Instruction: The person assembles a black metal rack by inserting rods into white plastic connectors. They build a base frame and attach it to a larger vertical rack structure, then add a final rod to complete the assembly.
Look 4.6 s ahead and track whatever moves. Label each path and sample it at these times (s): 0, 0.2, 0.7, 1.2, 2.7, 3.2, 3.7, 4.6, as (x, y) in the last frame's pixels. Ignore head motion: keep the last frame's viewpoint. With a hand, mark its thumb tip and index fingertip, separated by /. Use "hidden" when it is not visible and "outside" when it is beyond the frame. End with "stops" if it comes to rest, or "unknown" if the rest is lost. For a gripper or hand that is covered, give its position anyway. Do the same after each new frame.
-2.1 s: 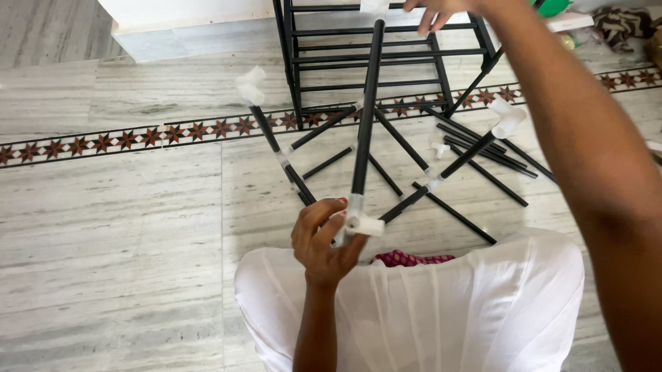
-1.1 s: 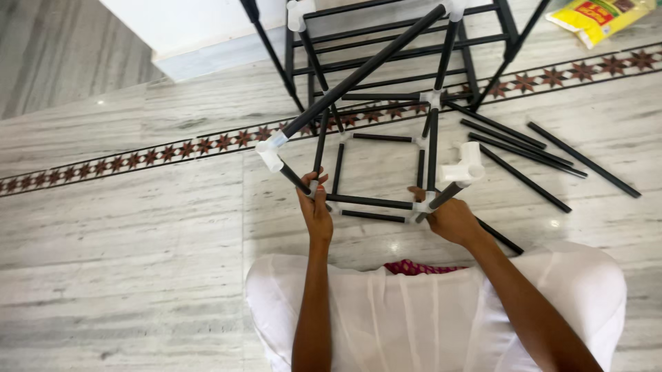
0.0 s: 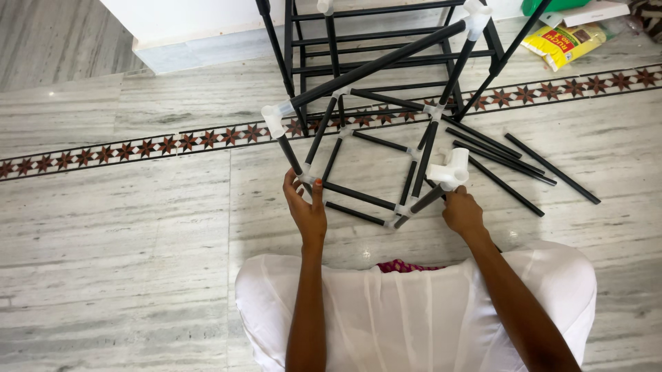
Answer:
black rod frame with white connectors: (364, 150) (365, 145) (372, 147) (388, 169) (390, 172) (391, 177) (389, 180) (389, 174)
black metal rod: (465, 216) (473, 190) (486, 181) (573, 274) (310, 246) (314, 230) (314, 240) (312, 242)
white plastic corner connector: (451, 172) (444, 168) (452, 166) (534, 167) (538, 172) (534, 187) (527, 180) (544, 188)
left hand: (319, 179)/(294, 169) (317, 178)/(295, 169) (325, 175)/(310, 173) (341, 244)/(315, 197) (350, 214)/(352, 211) (337, 207)/(341, 208) (337, 207)/(341, 209) (338, 207)/(341, 215)
right hand: (447, 206)/(447, 199) (457, 178)/(457, 167) (470, 169)/(473, 154) (511, 250)/(503, 256) (507, 174)/(545, 144) (506, 201)/(522, 163) (512, 201)/(512, 160) (576, 210)/(529, 188)

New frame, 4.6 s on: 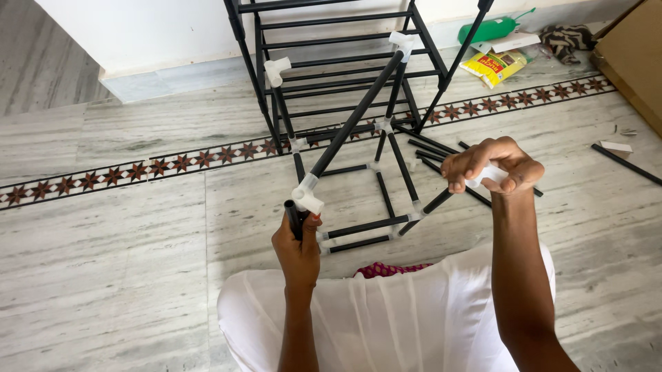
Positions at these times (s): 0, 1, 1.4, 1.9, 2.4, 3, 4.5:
black rod frame with white connectors: (357, 176) (356, 178) (355, 177) (355, 176) (351, 195) (355, 191) (347, 172)
black metal rod: (296, 227) (298, 223) (296, 223) (296, 228) (313, 259) (321, 258) (439, 220)
white plastic corner connector: (486, 175) (492, 175) (481, 175) (471, 169) (472, 159) (476, 156) (473, 151)
left hand: (313, 212)/(316, 220) (315, 209)/(315, 216) (314, 208)/(315, 216) (317, 213)/(317, 219) (348, 272)/(344, 265) (351, 272)/(351, 261) (308, 222)/(285, 195)
right hand: (513, 190)/(475, 176) (514, 187)/(486, 179) (502, 191)/(474, 173) (457, 174)/(468, 151) (454, 156)/(477, 142) (455, 156)/(475, 140) (463, 235)/(467, 214)

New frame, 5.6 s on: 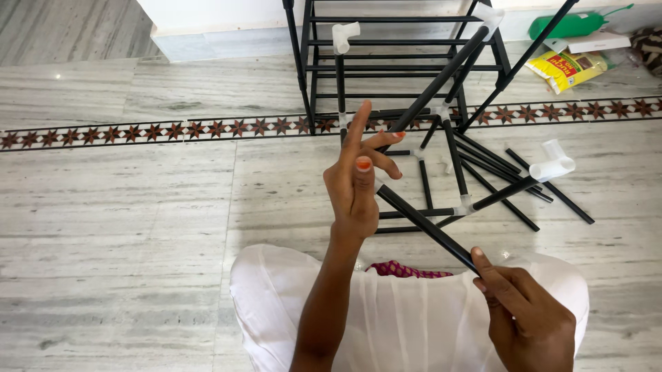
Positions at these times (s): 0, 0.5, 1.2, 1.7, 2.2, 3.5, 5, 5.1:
black rod frame with white connectors: (403, 160) (405, 169) (397, 166) (408, 160) (410, 155) (413, 140) (369, 129) (374, 130)
black metal rod: (455, 248) (473, 275) (482, 239) (468, 225) (508, 233) (509, 200) (312, 204) (309, 205)
white plastic corner connector: (552, 163) (567, 196) (560, 162) (561, 155) (565, 135) (564, 114) (405, 142) (406, 146)
left hand: (361, 162)/(367, 108) (380, 198)/(393, 147) (402, 172)/(419, 129) (377, 149)/(402, 129) (398, 174)/(407, 164) (375, 178)/(396, 182) (415, 197)/(398, 180) (412, 198)/(398, 190)
right hand: (481, 283)/(476, 250) (527, 324)/(500, 277) (511, 265)/(480, 222) (497, 263)/(471, 210) (569, 288)/(542, 236) (566, 232)/(552, 202) (519, 178)/(509, 178) (521, 177)/(510, 178)

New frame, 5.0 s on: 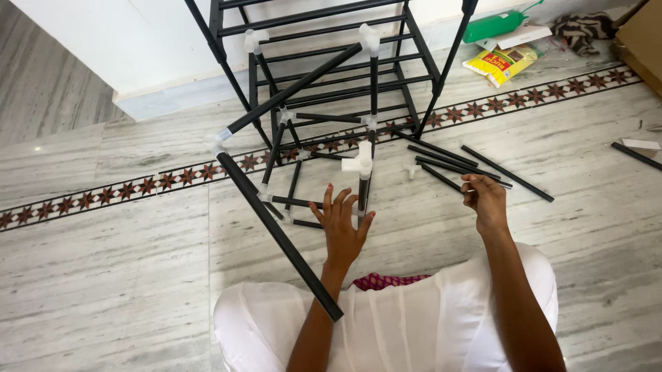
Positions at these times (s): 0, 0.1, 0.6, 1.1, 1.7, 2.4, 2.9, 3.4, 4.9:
black rod frame with white connectors: (323, 155) (328, 155) (304, 164) (288, 185) (312, 192) (336, 200) (306, 220) (293, 224) (284, 231)
black metal rod: (280, 236) (278, 237) (129, 108) (126, 105) (199, 70) (251, 61) (242, 77) (243, 84) (209, 88)
black metal rod: (455, 186) (455, 186) (455, 186) (461, 189) (445, 200) (489, 156) (410, 277) (393, 277) (452, 309)
white plastic corner connector: (359, 161) (361, 165) (178, 163) (138, 170) (189, 134) (226, 126) (206, 132) (198, 135) (193, 147)
left hand: (377, 211)/(360, 198) (375, 213)/(361, 207) (238, 223)/(221, 214) (280, 239)/(283, 213) (299, 244)/(320, 232) (305, 261)/(335, 251) (253, 267)/(283, 251) (250, 265)/(288, 252) (310, 269)/(319, 268)
right hand: (474, 176)/(465, 178) (475, 175)/(466, 177) (517, 174)/(507, 173) (466, 202)/(469, 179) (453, 207)/(453, 197) (490, 171)/(495, 164) (429, 284)/(417, 269) (402, 282)/(385, 268) (467, 320)/(428, 293)

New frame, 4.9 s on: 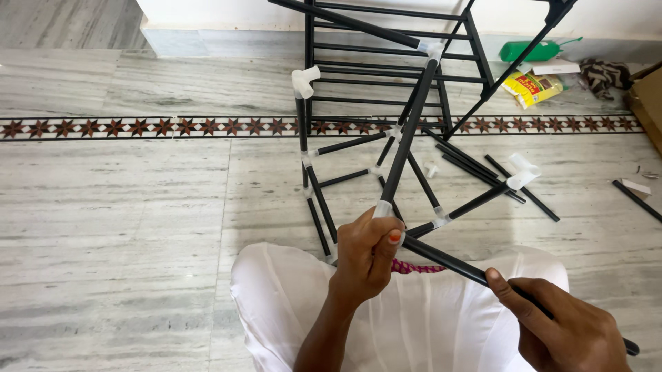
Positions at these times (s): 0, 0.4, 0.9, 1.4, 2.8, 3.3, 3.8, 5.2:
black rod frame with white connectors: (374, 186) (386, 182) (411, 186) (389, 193) (386, 148) (400, 143) (390, 145) (402, 206)
black metal rod: (344, 21) (355, 25) (393, 19) (380, 26) (500, 34) (512, 41) (503, 66) (587, 221)
black metal rod: (512, 291) (495, 291) (506, 297) (451, 332) (258, 191) (255, 182) (242, 184) (252, 125)
black metal rod: (484, 179) (484, 179) (484, 179) (484, 179) (484, 179) (484, 179) (491, 183) (501, 218)
white plastic corner connector: (304, 81) (314, 84) (338, 72) (317, 76) (412, 12) (429, 7) hidden (520, 117)
left hand: (400, 227)/(401, 229) (406, 240)/(410, 230) (383, 231)/(373, 187) (343, 253)/(329, 204) (381, 202)/(371, 173) (363, 216)/(366, 194) (366, 230)/(371, 211) (302, 223)/(318, 230)
right hand: (519, 304)/(490, 273) (508, 306)/(474, 272) (566, 195)/(583, 161) (468, 232)/(465, 218) (379, 219)/(385, 204) (472, 190)/(483, 181) (477, 187)/(484, 171) (535, 245)/(528, 230)

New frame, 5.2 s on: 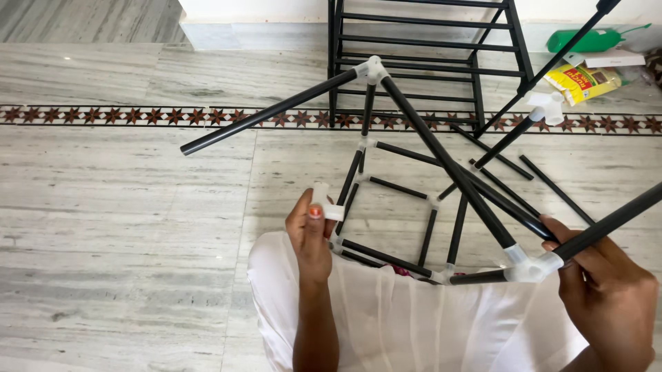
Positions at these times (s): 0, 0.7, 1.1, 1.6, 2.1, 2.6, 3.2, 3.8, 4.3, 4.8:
black rod frame with white connectors: (414, 196) (406, 197) (395, 191) (399, 195) (409, 186) (414, 183) (400, 180) (394, 173) (405, 176) (425, 162)
black metal rod: (612, 221) (609, 213) (593, 210) (597, 210) (598, 197) (600, 191) (588, 172) (601, 136) (625, 170) (653, 120)
black metal rod: (269, 112) (272, 110) (263, 106) (269, 105) (279, 103) (283, 107) (274, 113) (272, 122) (292, 100) (305, 84)
black metal rod: (522, 215) (637, 239) (560, 247) (415, 263) (435, 240) (447, 231) (437, 272) (457, 305) (419, 297) (481, 278)
white plastic corner connector: (545, 106) (541, 105) (530, 103) (533, 105) (541, 85) (541, 82) (519, 74) (510, 66) (538, 87) (559, 50)
left hand: (312, 208)/(330, 216) (327, 202)/(336, 219) (309, 205)/(338, 196) (328, 200)/(330, 168) (341, 193)/(350, 170) (342, 197)/(379, 185) (352, 197)/(379, 175) (377, 207)/(393, 193) (371, 189)/(386, 168) (381, 177)/(378, 169)
right hand: (557, 245)/(551, 229) (549, 350)/(538, 331) (511, 343)/(504, 332) (448, 287)/(447, 258) (465, 268)/(466, 244) (472, 259)/(476, 240) (480, 305)/(475, 281) (493, 352)/(490, 320) (478, 329)/(457, 320) (573, 291)/(534, 260)

